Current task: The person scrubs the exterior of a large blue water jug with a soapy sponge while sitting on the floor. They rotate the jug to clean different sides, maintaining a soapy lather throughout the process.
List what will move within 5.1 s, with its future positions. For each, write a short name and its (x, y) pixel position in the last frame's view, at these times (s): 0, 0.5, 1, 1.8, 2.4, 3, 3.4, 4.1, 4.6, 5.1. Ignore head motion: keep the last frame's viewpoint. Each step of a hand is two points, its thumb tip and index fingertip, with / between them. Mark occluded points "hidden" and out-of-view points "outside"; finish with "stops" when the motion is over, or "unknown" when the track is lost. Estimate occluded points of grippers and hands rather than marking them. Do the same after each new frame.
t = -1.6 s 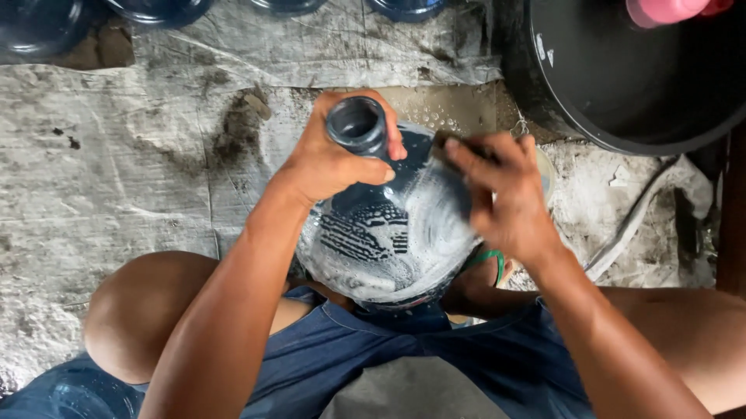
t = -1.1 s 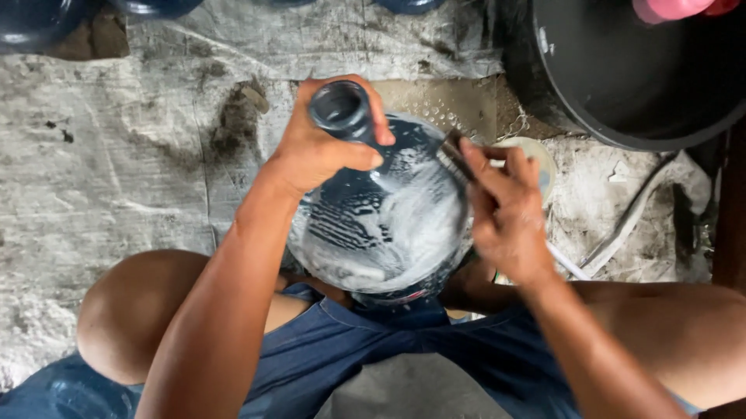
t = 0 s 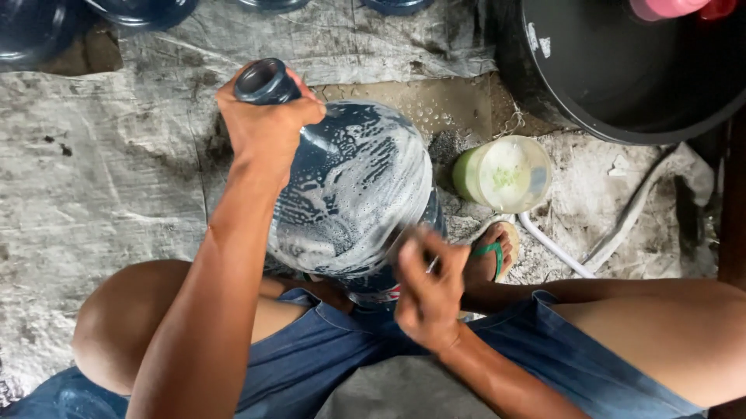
large blue water jug: (352, 192) (358, 193) (386, 210) (369, 208) (372, 203) (369, 199) (366, 195) (357, 190) (354, 186) (358, 170)
dark scrubbing sponge: (408, 244) (517, 152) (487, 178) (455, 189) (444, 177) (466, 190) (462, 199) (431, 203) (460, 207) (444, 202)
left hand: (327, 106)/(303, 90) (304, 104)/(275, 89) (339, 191)/(303, 181) (284, 200)/(251, 203) (286, 205)/(267, 203) (272, 197)/(256, 192) (261, 188)/(240, 184) (248, 179)/(234, 174) (245, 182)/(238, 174) (258, 160)/(238, 174)
right hand: (418, 262)/(415, 233) (514, 170)/(514, 139) (487, 173)/(493, 172) (460, 213)/(452, 186) (454, 207)/(450, 170) (464, 220)/(469, 174) (452, 231)/(467, 189) (429, 241)/(445, 197) (448, 235)/(467, 198) (434, 236)/(451, 200)

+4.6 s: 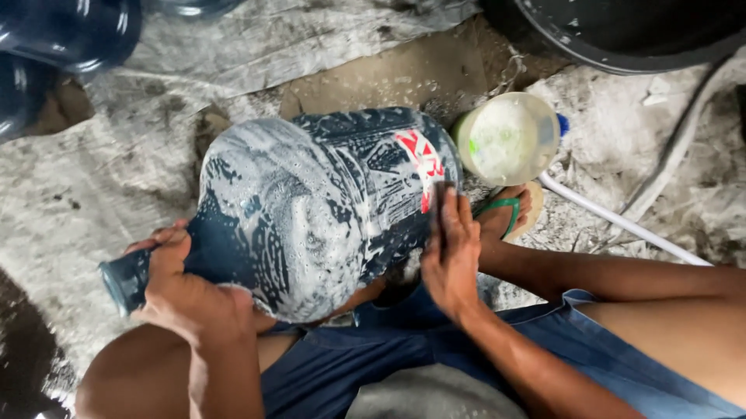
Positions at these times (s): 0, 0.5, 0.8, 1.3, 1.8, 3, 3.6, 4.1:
large blue water jug: (309, 212) (304, 197) (306, 198) (303, 195) (316, 199) (326, 225) (323, 221) (325, 210)
dark scrubbing sponge: (439, 204) (416, 205) (437, 190) (410, 198) (403, 203) (413, 154) (379, 160) (506, 128)
left hand: (182, 242)/(169, 238) (181, 222)/(166, 240) (182, 221)/(163, 253) (202, 214)/(189, 238) (206, 211)/(184, 226) (207, 242)/(190, 252) (211, 240)/(187, 248) (202, 205)/(171, 217)
right hand: (433, 237)/(445, 192) (412, 245)/(424, 202) (431, 221)/(446, 177) (411, 235)/(419, 189) (403, 237)/(411, 190) (422, 173)/(403, 136) (394, 185)/(379, 138) (508, 147)/(505, 116)

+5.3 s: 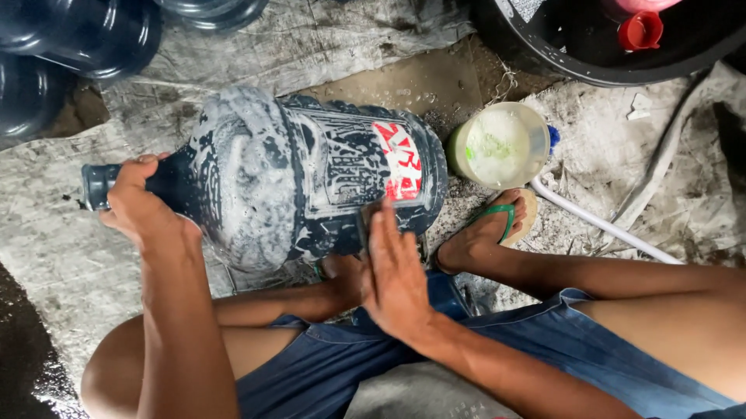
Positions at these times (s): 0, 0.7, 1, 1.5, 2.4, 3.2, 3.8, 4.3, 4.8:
large blue water jug: (297, 180) (302, 180) (303, 183) (301, 180) (305, 178) (307, 179) (309, 184) (318, 192) (333, 208)
dark scrubbing sponge: (371, 221) (400, 209) (420, 211) (426, 191) (415, 208) (423, 184) (405, 143) (391, 155) (512, 135)
left hand: (151, 165)/(139, 171) (167, 171)/(145, 189) (166, 179)/(128, 200) (163, 173)/(121, 199) (181, 163)/(165, 164) (176, 164)/(130, 191) (187, 164)/(171, 172) (194, 172)/(177, 173) (214, 206)/(186, 189)
right hand: (381, 254)/(391, 211) (397, 240)/(409, 199) (416, 240)/(414, 194) (420, 208)/(423, 175) (411, 250)/(383, 196) (420, 221)/(430, 172) (402, 175)/(408, 128) (395, 184)/(394, 140) (511, 152)/(509, 118)

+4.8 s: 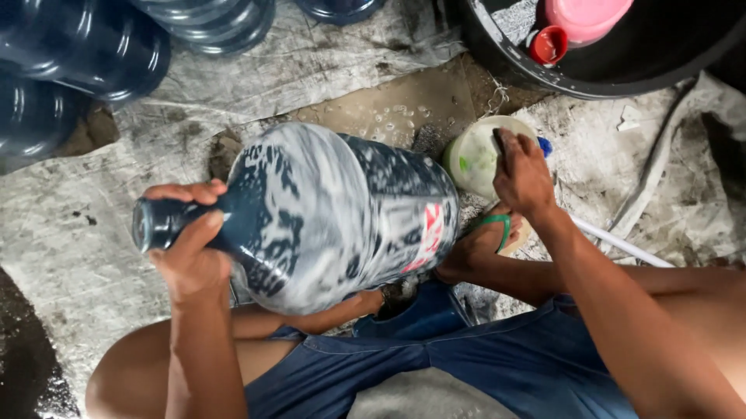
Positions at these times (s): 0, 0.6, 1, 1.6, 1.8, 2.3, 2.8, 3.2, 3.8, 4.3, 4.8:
large blue water jug: (326, 216) (304, 196) (293, 183) (300, 186) (299, 184) (302, 194) (301, 203) (313, 205) (298, 205) (299, 191) (306, 181)
dark scrubbing sponge: (501, 145) (488, 140) (374, 143) (355, 213) (365, 157) (351, 236) (376, 160) (382, 205) (395, 174) (481, 149) (382, 203)
left hand: (213, 216)/(187, 201) (190, 158)/(169, 161) (211, 122)/(161, 119) (225, 117)/(192, 111) (221, 122)/(191, 115) (207, 137)/(181, 131) (219, 152)/(191, 144) (217, 161)/(196, 156) (171, 194)/(152, 187) (167, 170)/(136, 160) (211, 126)/(157, 136)
right hand: (500, 162)/(497, 130) (491, 154)/(489, 128) (394, 189)/(371, 149) (391, 229)/(357, 202) (393, 197)/(367, 158) (383, 252)/(350, 227) (407, 212)/(370, 171) (363, 228)/(385, 182) (407, 222)/(395, 177) (477, 161)/(482, 136) (411, 218)/(383, 183)

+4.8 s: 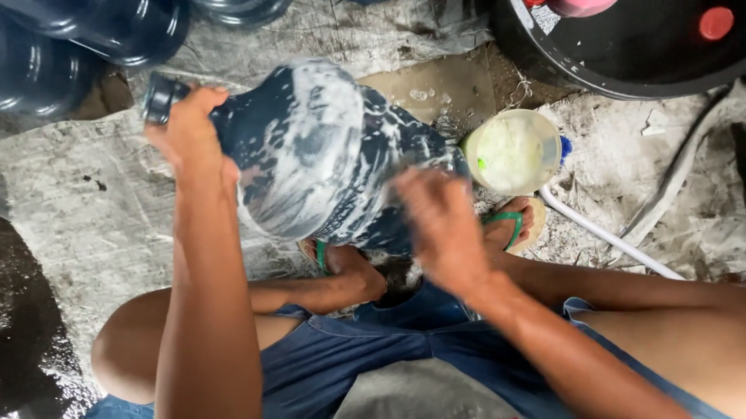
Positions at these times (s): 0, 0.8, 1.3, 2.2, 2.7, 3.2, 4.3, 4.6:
large blue water jug: (324, 161) (325, 173) (330, 170) (331, 194) (329, 200) (333, 197) (329, 192) (328, 192)
dark scrubbing sponge: (402, 189) (358, 233) (373, 223) (387, 133) (404, 170) (393, 245) (383, 251) (407, 181)
left hand: (234, 96)/(178, 102) (226, 113)/(194, 107) (234, 127)/(187, 132) (237, 140)/(203, 137) (252, 144)/(221, 121) (252, 141)/(222, 121) (249, 137)/(221, 113) (255, 139)/(221, 111)
right hand: (430, 207)/(405, 168) (392, 246)/(362, 220) (365, 247)/(385, 199) (414, 172)/(389, 123) (430, 213)/(402, 166) (427, 264)/(398, 226) (412, 282)/(383, 242) (422, 224)/(404, 173)

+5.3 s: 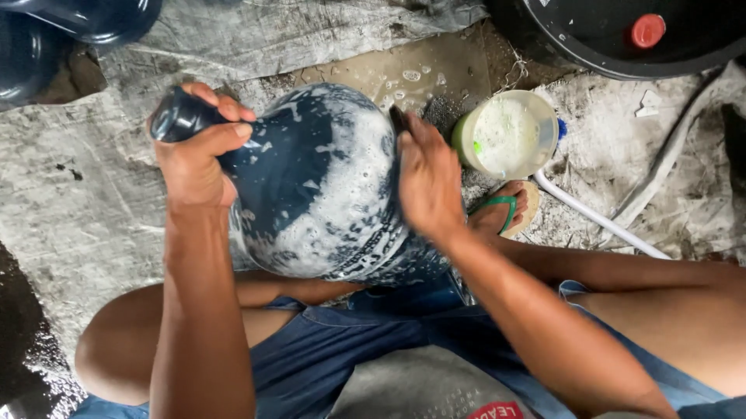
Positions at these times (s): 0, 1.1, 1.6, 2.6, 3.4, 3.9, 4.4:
large blue water jug: (326, 186) (317, 180) (311, 185) (327, 191) (327, 180) (323, 176) (326, 182)
dark scrubbing sponge: (400, 122) (357, 228) (395, 184) (403, 126) (499, 116) (475, 144) (404, 121)
left hand: (252, 134)/(213, 105) (209, 94)/(168, 109) (217, 130)/(183, 106) (250, 135)/(211, 104) (218, 94)/(160, 130) (201, 117)/(174, 102) (222, 127)/(195, 107)
right hand: (408, 140)/(406, 118) (397, 240)/(362, 225) (414, 224)/(393, 187) (404, 144)/(394, 135) (497, 138)/(497, 119) (483, 153)/(477, 128) (417, 130)/(400, 120)

